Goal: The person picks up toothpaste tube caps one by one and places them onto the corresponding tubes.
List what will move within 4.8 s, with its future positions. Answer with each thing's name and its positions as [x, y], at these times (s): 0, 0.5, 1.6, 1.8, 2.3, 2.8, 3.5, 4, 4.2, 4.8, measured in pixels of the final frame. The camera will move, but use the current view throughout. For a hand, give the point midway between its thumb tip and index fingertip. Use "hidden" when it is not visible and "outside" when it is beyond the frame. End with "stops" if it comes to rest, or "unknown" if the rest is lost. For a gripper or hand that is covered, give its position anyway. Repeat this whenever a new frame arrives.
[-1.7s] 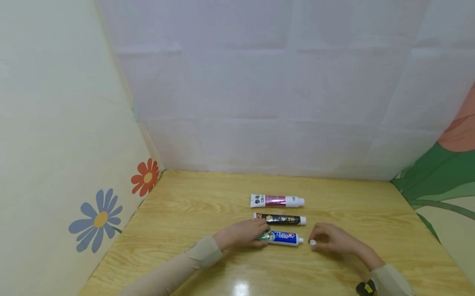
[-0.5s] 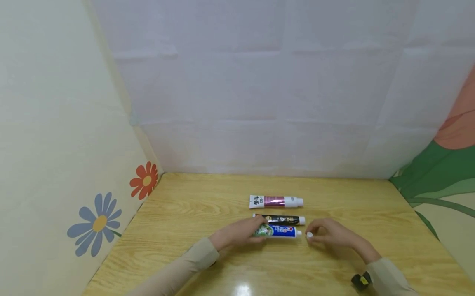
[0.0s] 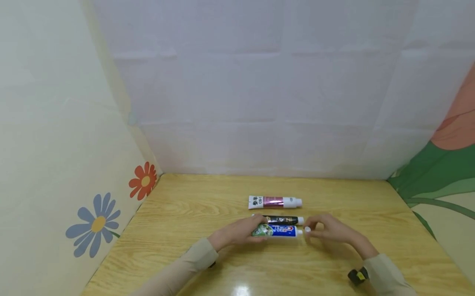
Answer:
blue and green toothpaste tube: [275, 231] [274, 229] [271, 212] [271, 210] [270, 203] [273, 199] stops
small white toothpaste cap: [307, 229] [306, 224] [307, 209] [307, 206] [308, 198] [308, 195] [306, 193] stops
left hand: [259, 231] [257, 229] [255, 213] [254, 211] [254, 206] [256, 201] stops
right hand: [296, 232] [296, 226] [296, 210] [296, 208] [297, 198] [298, 195] [297, 195] [296, 195] [296, 194] [297, 199]

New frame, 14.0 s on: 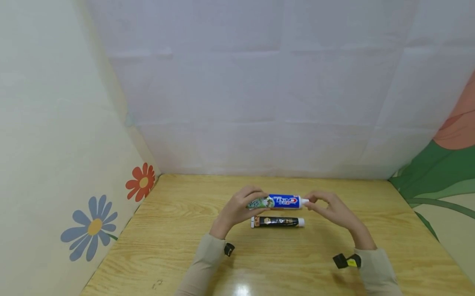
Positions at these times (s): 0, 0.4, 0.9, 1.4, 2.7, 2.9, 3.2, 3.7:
blue and green toothpaste tube: [275, 201] [275, 203] [276, 209] [277, 217] [278, 235] [278, 236] stops
small white toothpaste cap: [306, 202] [305, 204] [305, 210] [306, 217] [308, 235] [308, 237] stops
left hand: [260, 204] [261, 205] [260, 212] [259, 219] [257, 237] [257, 238] stops
right hand: [297, 205] [297, 207] [298, 213] [298, 219] [300, 237] [300, 238] [300, 240] [300, 242]

